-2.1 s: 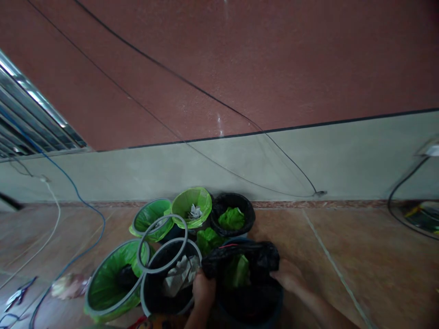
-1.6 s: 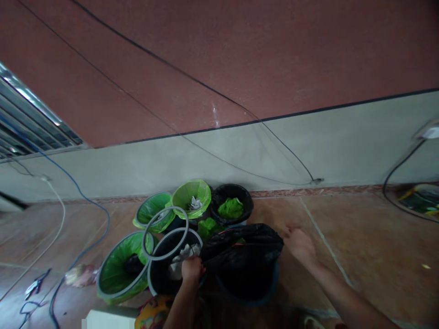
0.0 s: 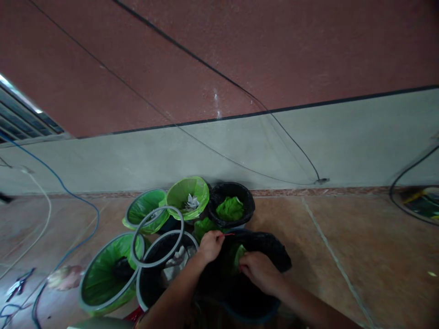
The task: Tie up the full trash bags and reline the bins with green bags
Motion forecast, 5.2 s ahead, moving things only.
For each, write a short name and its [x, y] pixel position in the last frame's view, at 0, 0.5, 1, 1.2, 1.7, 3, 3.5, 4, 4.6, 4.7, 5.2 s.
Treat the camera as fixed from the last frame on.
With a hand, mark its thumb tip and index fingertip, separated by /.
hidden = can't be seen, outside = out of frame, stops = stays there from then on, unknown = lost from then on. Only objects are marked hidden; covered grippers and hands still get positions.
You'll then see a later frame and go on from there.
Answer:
black trash bag with red drawstring: [240, 265] [244, 283] [245, 285] [245, 288] [245, 286] [252, 287] [250, 288] [248, 285] [249, 286] [249, 286] [245, 292]
left hand: [222, 237]/[225, 245] [231, 239]/[233, 247] [234, 245]/[237, 245] [241, 254]/[245, 251] [239, 250]/[240, 255] unknown
right hand: [244, 269]/[242, 275] [246, 247]/[244, 256] [247, 239]/[242, 233] [240, 246]/[238, 248] [244, 243]/[241, 248] [256, 223]/[248, 236] [255, 229]/[253, 223] [247, 255]/[255, 267] [255, 262]/[252, 264] [253, 256]/[245, 256] [249, 261]/[243, 257]

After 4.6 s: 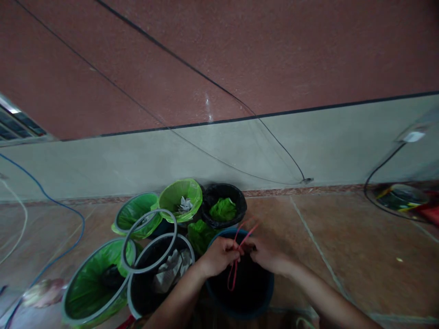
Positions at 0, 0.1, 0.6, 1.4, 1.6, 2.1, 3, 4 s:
left hand: [240, 255]/[244, 258] [239, 257]/[245, 262] [240, 253]/[242, 258] [223, 247]/[225, 255] [234, 245]/[235, 254] [238, 255]/[241, 260] [231, 251]/[239, 253] [226, 252]/[228, 258]
right hand: [247, 258]/[244, 260] [244, 252]/[238, 253] [240, 258]/[236, 254] [253, 258]/[252, 262] [244, 257]/[248, 266] [242, 240]/[233, 242] [245, 249]/[241, 253] [252, 253]/[248, 256]

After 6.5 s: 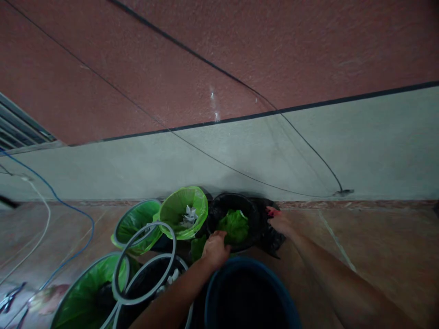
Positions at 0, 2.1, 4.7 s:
green plastic bag: hidden [205, 255] [240, 311]
left hand: [228, 248]/[228, 235] [188, 267]/[190, 265] [220, 301]/[223, 297]
right hand: [269, 224]/[263, 211] [228, 153]/[226, 142] [245, 300]/[246, 303]

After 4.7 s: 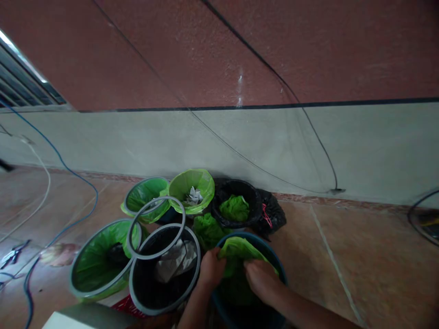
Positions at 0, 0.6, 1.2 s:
left hand: [224, 261]/[226, 259] [224, 253]/[225, 256] [235, 251]/[231, 239]
right hand: [245, 262]/[245, 265] [253, 246]/[257, 255] [260, 244]/[259, 252]

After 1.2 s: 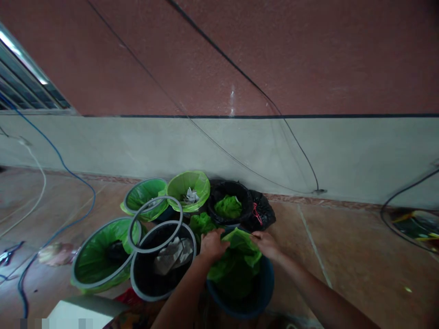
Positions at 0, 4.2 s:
left hand: [227, 243]/[224, 234] [225, 300]/[226, 283]
right hand: [250, 237]/[248, 245] [241, 283]/[241, 281]

